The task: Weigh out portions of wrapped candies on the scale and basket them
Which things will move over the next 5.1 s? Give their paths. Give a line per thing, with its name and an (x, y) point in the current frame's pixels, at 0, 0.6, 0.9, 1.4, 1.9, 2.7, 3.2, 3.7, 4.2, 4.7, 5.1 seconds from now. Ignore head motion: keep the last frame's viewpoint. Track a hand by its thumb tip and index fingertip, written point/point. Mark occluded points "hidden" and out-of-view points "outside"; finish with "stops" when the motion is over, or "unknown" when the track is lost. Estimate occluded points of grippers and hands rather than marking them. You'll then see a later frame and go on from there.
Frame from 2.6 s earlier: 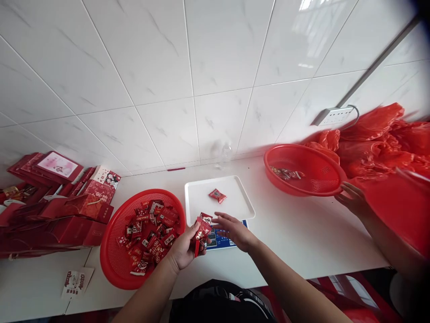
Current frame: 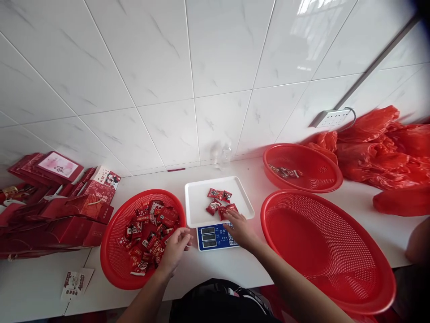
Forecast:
small bunch of red wrapped candies: hidden hidden hidden (157, 228) (199, 262) (215, 232) (225, 206) stops
left hand: (191, 234)/(191, 232) (165, 252)/(160, 236) (158, 247)/(157, 243) (161, 226)/(158, 224) (202, 265)/(200, 257) (184, 241)/(188, 236) (167, 241)/(167, 236) (168, 246)/(166, 233) (160, 240)/(159, 232) (162, 242)/(164, 232) (163, 236)/(163, 233)
right hand: (226, 223)/(222, 214) (192, 285)/(173, 248) (227, 264)/(218, 246) (213, 260)/(209, 247) (198, 260)/(200, 264) (214, 235)/(219, 241) (224, 210)/(227, 199) (227, 239)/(224, 234) (261, 210)/(286, 188) (232, 258)/(226, 236) (220, 264)/(215, 247)

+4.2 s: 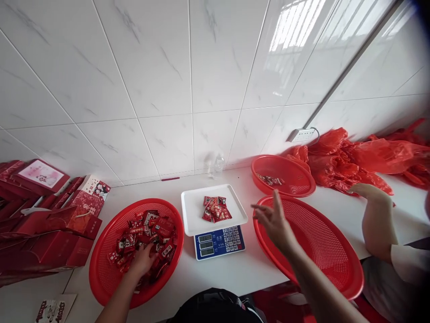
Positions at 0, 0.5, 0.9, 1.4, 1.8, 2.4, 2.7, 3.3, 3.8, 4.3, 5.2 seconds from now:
red and white wrapped candies: hidden hidden hidden hidden (164, 238) (205, 247) (206, 242) (201, 212) (201, 211) (201, 211) (196, 211)
left hand: (155, 252)/(153, 244) (157, 254)/(159, 243) (159, 247)/(158, 245) (164, 242)/(162, 243) (164, 232)/(165, 233) (212, 254)/(213, 250) (211, 245)/(211, 242) (200, 214)/(200, 207) (182, 234)/(179, 221) (175, 253)/(179, 229) (178, 258)/(179, 242)
right hand: (257, 211)/(275, 192) (232, 261)/(225, 241) (221, 269)/(214, 253) (220, 268)/(212, 254) (208, 259)/(202, 249) (213, 247)/(217, 257) (215, 251)/(217, 255) (226, 243)/(223, 243) (227, 221)/(223, 213) (217, 225)/(214, 215) (199, 217)/(193, 214)

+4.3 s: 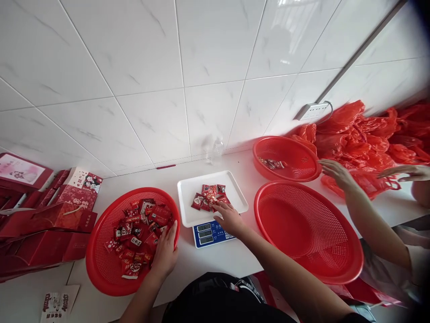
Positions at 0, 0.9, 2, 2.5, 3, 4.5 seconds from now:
red and white wrapped candies: (198, 202) (193, 202) (184, 250) stops
red candy packet: hidden (222, 205) (219, 204) (264, 206) (290, 231) hidden
bunch of dark red candy packets: hidden (212, 192) (212, 192) (212, 192) (209, 195) (229, 190)
left hand: (173, 246)/(175, 221) (176, 252)/(176, 235) (183, 246)/(184, 239) (184, 241)/(185, 236) (183, 243)/(184, 236) (184, 245)/(180, 238)
right hand: (216, 216)/(212, 205) (196, 208)/(190, 205) (223, 209)/(215, 198) (266, 211)/(264, 203) (210, 199)/(211, 193) (229, 181)/(225, 184)

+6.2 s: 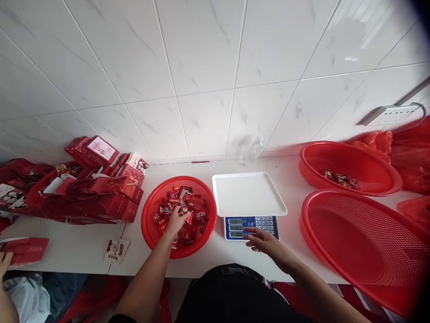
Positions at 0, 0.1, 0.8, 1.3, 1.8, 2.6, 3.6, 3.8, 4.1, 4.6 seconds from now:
bright red wrapped candy: hidden hidden (234, 220) (254, 194) stops
red candy with white label: hidden hidden hidden (233, 226) (243, 204) stops
red candy with dark label: (182, 211) (183, 209) (220, 210) (230, 245) (229, 231) (243, 192) stops
handful of red patterned candies: hidden hidden hidden hidden hidden hidden hidden (175, 208) (173, 219) hidden
left hand: (190, 211)/(187, 207) (190, 207)/(186, 204) (228, 208)/(229, 211) (242, 228)/(243, 235) (238, 233)/(236, 224) (192, 203)/(190, 193) (184, 219)/(186, 215) (175, 211)/(176, 209) (173, 222)/(172, 217) unknown
right hand: (247, 235)/(242, 230) (245, 234)/(240, 230) (242, 225)/(242, 224) (240, 227)/(235, 226) (253, 210)/(253, 206) (261, 235)/(257, 232) (249, 233)/(245, 231) (249, 233)/(245, 232) (249, 235)/(246, 233) (250, 238)/(248, 235)

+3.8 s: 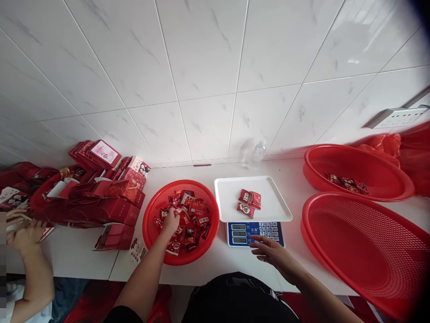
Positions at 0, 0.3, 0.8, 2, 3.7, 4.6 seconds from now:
handful of red patterned candies: (177, 212) (175, 224) hidden (245, 225) (248, 202) (248, 202)
left hand: (177, 215)/(178, 214) (175, 226)/(174, 222) unknown
right hand: (253, 240)/(250, 238) (253, 242)/(250, 240) (255, 245)/(253, 242) (248, 226)/(246, 222) (268, 241)/(265, 237) (268, 247)/(265, 243)

